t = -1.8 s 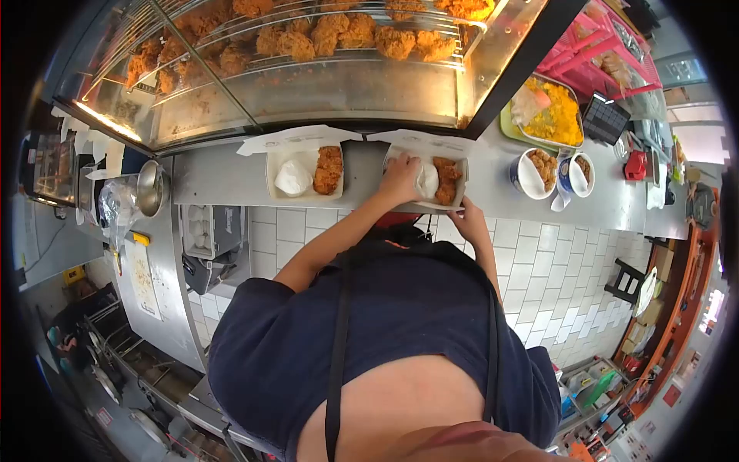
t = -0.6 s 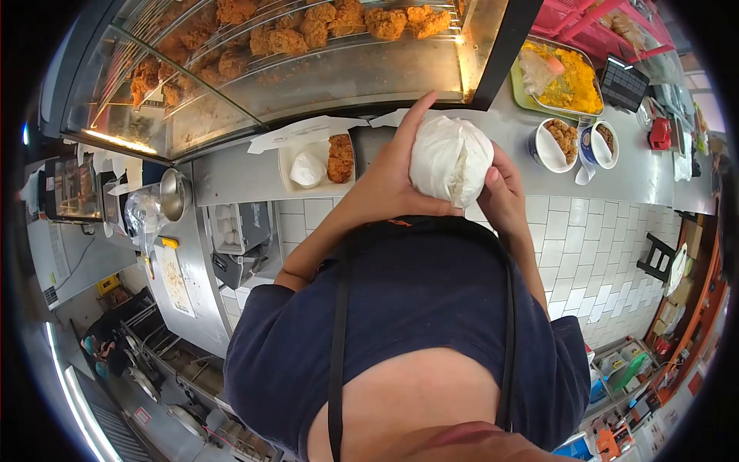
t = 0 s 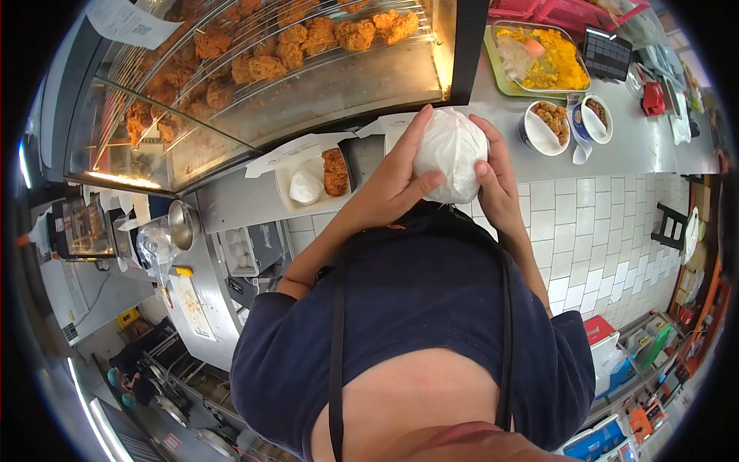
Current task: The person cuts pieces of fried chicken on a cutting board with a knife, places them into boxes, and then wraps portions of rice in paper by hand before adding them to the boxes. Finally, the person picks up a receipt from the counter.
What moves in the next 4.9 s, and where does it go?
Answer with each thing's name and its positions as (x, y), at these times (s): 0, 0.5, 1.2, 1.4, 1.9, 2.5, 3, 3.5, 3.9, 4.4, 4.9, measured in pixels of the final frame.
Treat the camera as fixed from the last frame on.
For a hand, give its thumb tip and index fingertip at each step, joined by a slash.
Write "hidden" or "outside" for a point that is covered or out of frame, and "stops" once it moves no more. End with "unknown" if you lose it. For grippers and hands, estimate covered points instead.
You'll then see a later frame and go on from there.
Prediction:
paper-wrapped rice ball: (449, 155) (461, 165) (463, 156) (464, 158) (466, 153) (461, 172) (452, 173) (417, 160) (406, 157) (406, 170) (402, 163)
takeout box with cut fried chicken: (395, 129) (395, 129) (395, 129) (395, 129) (395, 129) (395, 129) (395, 129) (395, 129) (418, 155) (419, 161) (411, 156)
left hand: (444, 173)/(427, 106) (458, 217)/(434, 108) (464, 189)/(443, 123) (468, 194)/(454, 119) (469, 199)/(462, 110) (460, 206)/(461, 134) (452, 193)/(450, 129) (416, 180)/(409, 134) (394, 179)/(377, 147) (396, 176)/(383, 152) (379, 167)/(376, 158)
right hand: (477, 154)/(470, 114) (475, 182)/(481, 122) (463, 178)/(481, 122) (463, 176)/(478, 121) (462, 167)/(476, 121) (471, 175)/(473, 132) (462, 177)/(467, 134) (426, 155)/(421, 140) (403, 159)/(413, 138) (420, 176)/(395, 162) (405, 177)/(400, 144)

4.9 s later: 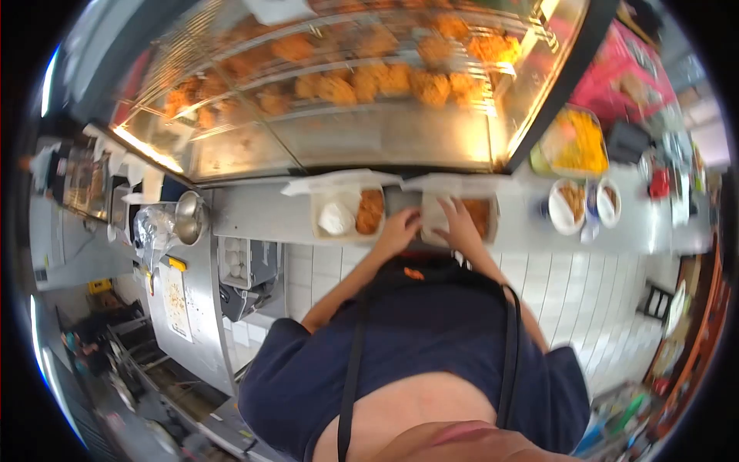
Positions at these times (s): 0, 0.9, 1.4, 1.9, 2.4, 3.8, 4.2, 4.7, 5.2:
paper-wrapped rice ball: (436, 217) (442, 221) (443, 221) (442, 224) (450, 216) (526, 224) (519, 213) (514, 199) (514, 204)
left hand: (417, 217)/(414, 207) (431, 226)/(435, 211) (434, 224)/(432, 218) (438, 224)/(437, 217) (446, 228)/(447, 207) (523, 217)/(518, 208) (516, 206)/(501, 189) (502, 204)/(506, 188) (501, 206)/(501, 185)
right hand: (436, 230)/(439, 199) (449, 224)/(448, 211) (449, 225)/(451, 216) (449, 223)/(452, 219) (452, 226)/(465, 207) (543, 217)/(534, 200) (527, 208)/(523, 190) (515, 214)/(524, 208) (532, 205)/(532, 195)

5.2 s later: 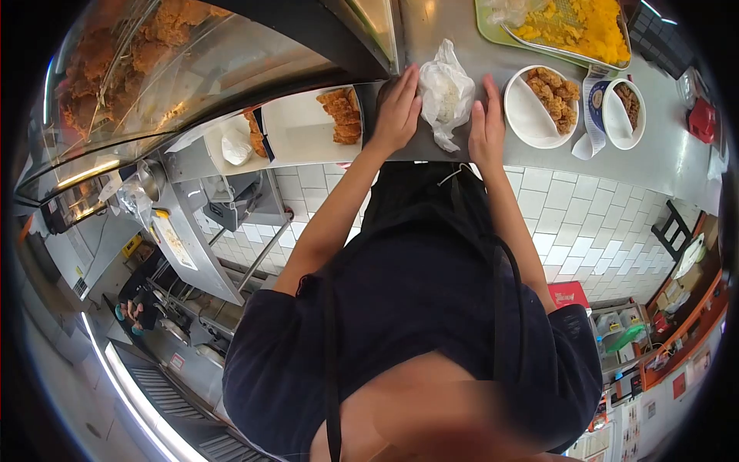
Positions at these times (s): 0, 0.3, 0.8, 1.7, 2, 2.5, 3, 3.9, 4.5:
paper-wrapped rice ball: (446, 95) (445, 93) (447, 92) (442, 98) (440, 96) (444, 95) (446, 95) (442, 111) (439, 112)
left hand: (422, 98)/(419, 67) (449, 116)/(424, 65) (460, 137)/(440, 73) (432, 100)/(431, 95) (431, 96)/(428, 88) (443, 91)/(437, 85) (441, 89)/(442, 78) (443, 95)/(445, 91) (443, 93)/(445, 92)
right hand: (474, 99)/(480, 80) (481, 95)/(470, 63) (476, 98)/(464, 62) (453, 84)/(445, 71) (461, 87)/(454, 76) (451, 74)/(448, 71) (450, 70)/(448, 57) (471, 107)/(462, 99) (467, 106)/(463, 98)

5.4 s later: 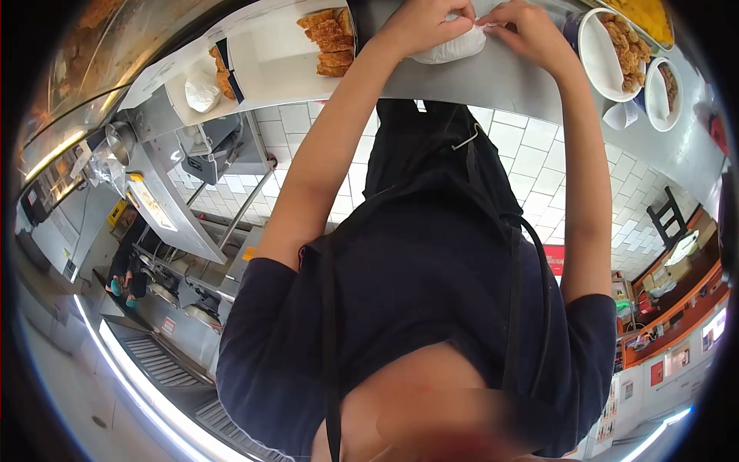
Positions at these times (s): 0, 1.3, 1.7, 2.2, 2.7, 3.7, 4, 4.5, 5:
paper-wrapped rice ball: (454, 40) (455, 33) (470, 54) (465, 74) (466, 107) (484, 121) (494, 121) (487, 113) (488, 90)
left hand: (469, 21)/(467, 17) (471, 33)/(435, 1) (486, 67)/(469, 25) (478, 114)/(483, 33) (440, 134)/(445, 102) (446, 154)/(432, 150) (450, 138)/(447, 130) (457, 123)/(457, 107) (460, 76)/(461, 59)
right hand: (495, 31)/(489, 22) (476, 55)/(476, 18) (453, 77)/(478, 37) (474, 85)/(494, 36) (487, 122)/(495, 74) (505, 134)/(506, 82) (509, 132)/(515, 83) (499, 124)/(507, 80) (503, 93)/(511, 64)

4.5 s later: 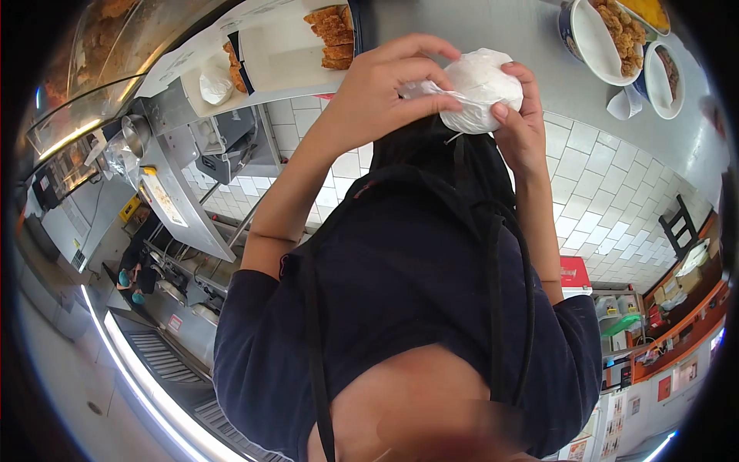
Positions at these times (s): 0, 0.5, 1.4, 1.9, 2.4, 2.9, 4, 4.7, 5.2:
paper-wrapped rice ball: (480, 91) (483, 75) (503, 80) (504, 58) (439, 42) (283, 52) (300, 62) (241, 85) (361, 49)
takeout box with cut fried chicken: (298, 47) (298, 47) (298, 47) (298, 47) (298, 47) (298, 47) (298, 47) (199, 101) (367, 44)
takeout box with fried chicken and rice: (215, 79) (215, 79) (215, 79) (215, 79) (215, 79) (215, 79) (235, 71) (235, 68) (280, 52)
left hand: (449, 100)/(448, 84) (454, 60)/(456, 46) (468, 67)/(476, 59) (488, 44)/(487, 31) (416, 63)/(392, 7) (262, 99)/(223, 87) (221, 91)/(208, 61) (211, 83)/(191, 63) (218, 61)/(230, 54)
right hand: (493, 103)/(500, 61) (498, 75)/(505, 49) (526, 73)/(523, 50) (549, 54)/(538, 29) (434, 42)/(431, 15) (251, 74)/(252, 61) (290, 82)/(265, 62) (219, 111)/(196, 78) (402, 83)/(429, 65)

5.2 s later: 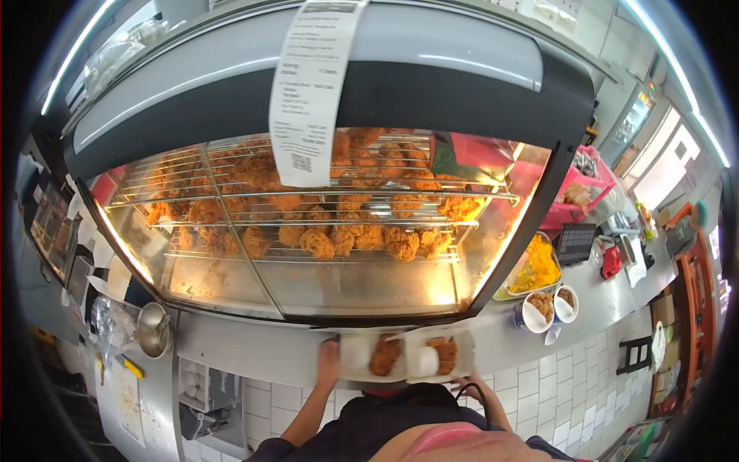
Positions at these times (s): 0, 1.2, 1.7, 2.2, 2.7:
takeout box with cut fried chicken: (439, 356) (505, 339) stops
takeout box with fried chicken and rice: (372, 356) (430, 361) hidden hidden hidden
long printed receipt with QR code: (309, 92) (451, 348) hidden hidden hidden
small curled white receipt: (552, 335) (552, 335) (545, 335) (554, 341) (563, 347)
left hand: (329, 345)/(330, 343) (475, 362)/(474, 344) (548, 338)/(541, 328) (542, 333)/(532, 329) (543, 348)/(538, 340)
right hand: (454, 375)/(460, 365) (558, 388)/(556, 380) (549, 348)/(549, 335) (573, 335)/(565, 335) (585, 344)/(579, 347)

